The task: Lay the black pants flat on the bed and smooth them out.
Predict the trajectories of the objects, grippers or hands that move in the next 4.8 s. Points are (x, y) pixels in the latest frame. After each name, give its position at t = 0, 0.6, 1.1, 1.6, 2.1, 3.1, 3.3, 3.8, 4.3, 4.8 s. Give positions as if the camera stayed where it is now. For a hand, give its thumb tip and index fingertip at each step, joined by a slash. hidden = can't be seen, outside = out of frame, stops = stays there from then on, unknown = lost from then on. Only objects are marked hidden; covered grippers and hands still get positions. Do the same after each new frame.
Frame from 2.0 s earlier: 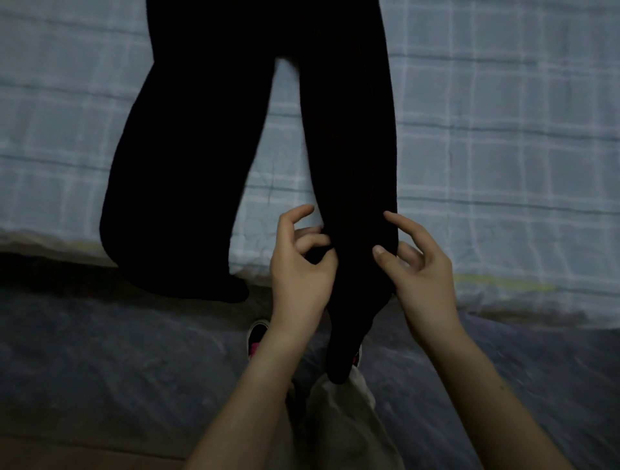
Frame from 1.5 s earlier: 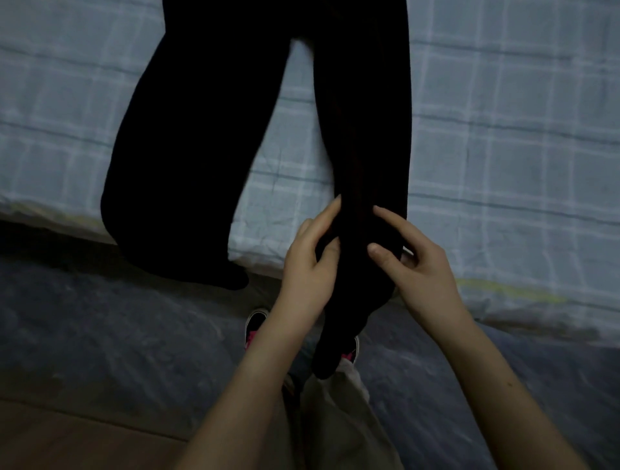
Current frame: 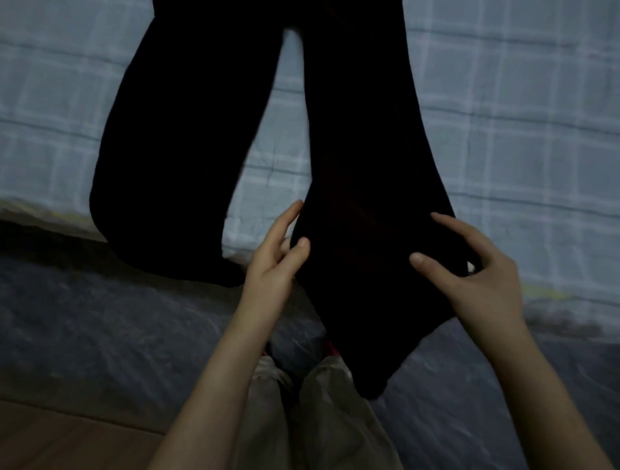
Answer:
black pants: (334, 44) (351, 95) (336, 36) (263, 22) (248, 3) (253, 25) (257, 30) (278, 42) (278, 49) (278, 49)
left hand: (310, 243)/(305, 204) (330, 307)/(312, 264) (344, 167)/(337, 130) (343, 67)/(343, 26) outside outside outside outside outside (228, 31)/(228, 3)
right hand: (410, 258)/(430, 218) (403, 314)/(417, 255) (383, 160)/(392, 123) (368, 56)/(374, 17) outside outside outside outside outside (320, 12)/outside

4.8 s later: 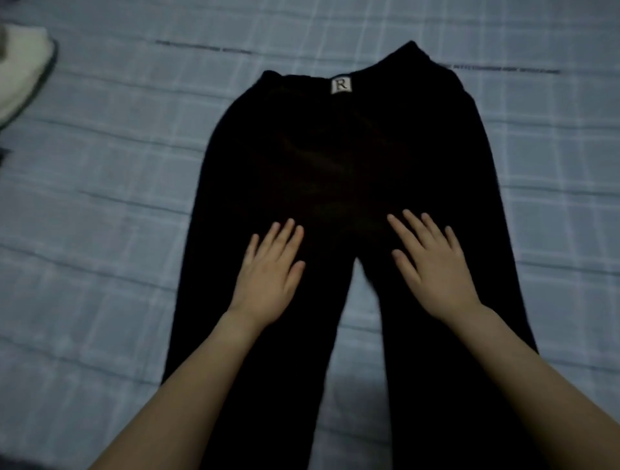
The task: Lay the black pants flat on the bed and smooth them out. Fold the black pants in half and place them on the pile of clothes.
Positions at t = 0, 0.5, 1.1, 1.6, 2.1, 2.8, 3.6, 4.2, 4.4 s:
black pants: (334, 242) (335, 245) (319, 255) (395, 297) (419, 335) (414, 335) (421, 361) (434, 382) (441, 382)
left hand: (301, 262)/(299, 229) (186, 252)/(186, 219) (187, 255)/(200, 203) (383, 276)/(402, 193) (513, 302)/(506, 241) (528, 327)/(525, 268) (376, 453)/(386, 400) outside outside
right hand: (399, 249)/(397, 216) (152, 348)/(183, 307) (177, 349)/(159, 302) (332, 421)/(351, 353) (517, 414)/(528, 367) (483, 444)/(511, 408) outside outside outside

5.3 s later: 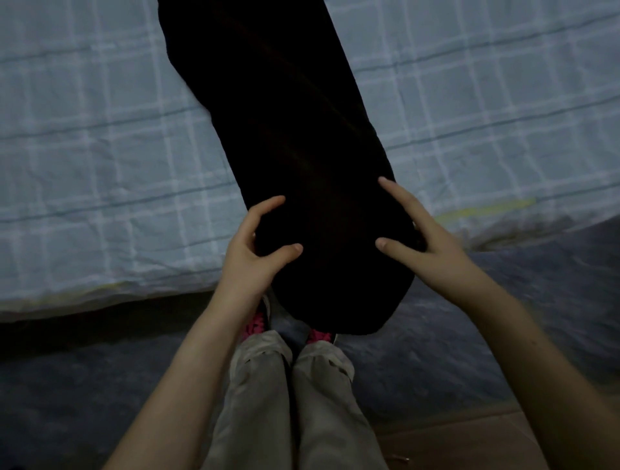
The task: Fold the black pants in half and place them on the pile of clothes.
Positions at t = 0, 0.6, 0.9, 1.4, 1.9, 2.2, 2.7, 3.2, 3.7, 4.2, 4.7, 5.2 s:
black pants: (291, 126) (279, 167) (294, 200) (292, 205) hidden hidden outside outside outside outside outside (250, 34)
left hand: (301, 248)/(287, 198) (307, 309)/(270, 248) (313, 338)/(274, 284) (325, 441)/(269, 334) unknown
right hand: (379, 237)/(383, 178) (340, 318)/(336, 255) (354, 327)/(353, 273) (378, 437)/(378, 336) outside/(548, 418) unknown

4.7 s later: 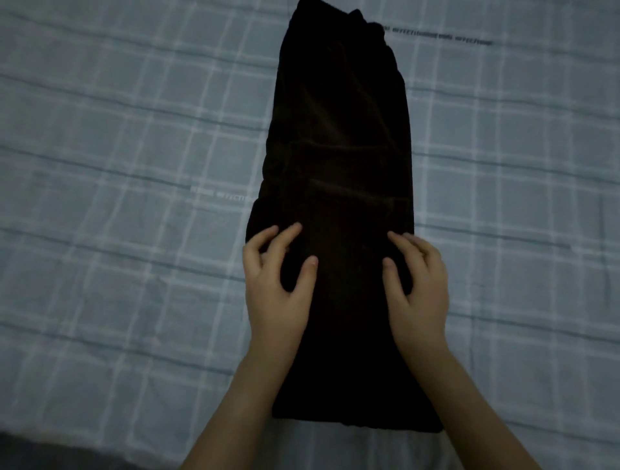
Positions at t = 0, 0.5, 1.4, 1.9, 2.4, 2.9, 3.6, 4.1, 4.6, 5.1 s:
black pants: (339, 223) (339, 223) (340, 233) (341, 223) (341, 223) (335, 196) (358, 262) (357, 308) (370, 344) (358, 337)
left hand: (313, 256)/(301, 223) (298, 199)/(276, 185) (328, 291)/(317, 239) (336, 255)/(337, 222) (322, 211)/(325, 178) (310, 49)/(301, 22) (323, 185)/(303, 124) (310, 264)/(283, 219) (343, 210)/(369, 181) (343, 350)/(322, 295)
right hand: (388, 260)/(391, 232) (382, 209)/(394, 187) (375, 304)/(396, 251) (368, 243)/(381, 196) (372, 186)/(372, 153) (368, 63)/(377, 17) (469, 206)/(506, 119) (434, 308)/(451, 239) (579, 204)/(575, 150) (389, 328)/(396, 276)

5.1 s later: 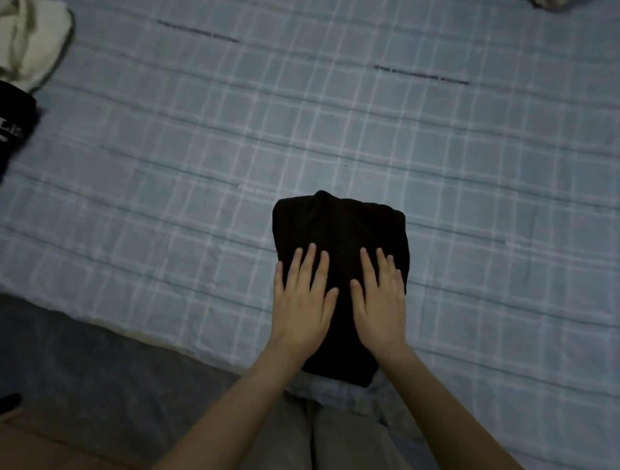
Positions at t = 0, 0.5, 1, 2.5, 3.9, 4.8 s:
black pants: (339, 281) (342, 282) (343, 281) (340, 289) outside outside
left hand: (329, 286)/(321, 258) (310, 227)/(309, 213) (290, 188)/(293, 193) (322, 290)/(295, 244) outside outside
right hand: (358, 279)/(367, 251) (381, 233)/(387, 210) (385, 198)/(382, 196) (363, 300)/(384, 255) outside outside

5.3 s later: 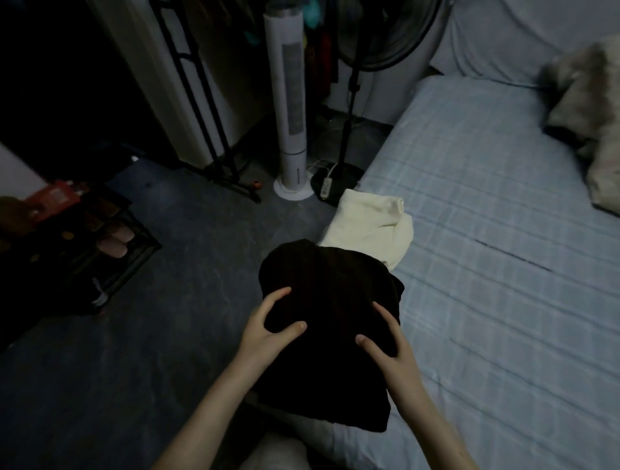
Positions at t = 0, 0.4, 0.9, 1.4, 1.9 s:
black pants: (329, 334) (325, 289) (369, 208) (371, 216) (371, 216)
left hand: (305, 322)/(294, 288) (304, 273)/(306, 243) (350, 207)/(349, 187) (364, 203)/(365, 185) (358, 221)/(361, 205)
right hand: (358, 335)/(372, 301) (341, 292)/(367, 269) (377, 214)/(396, 195) (382, 210)/(393, 196) (369, 230)/(379, 214)

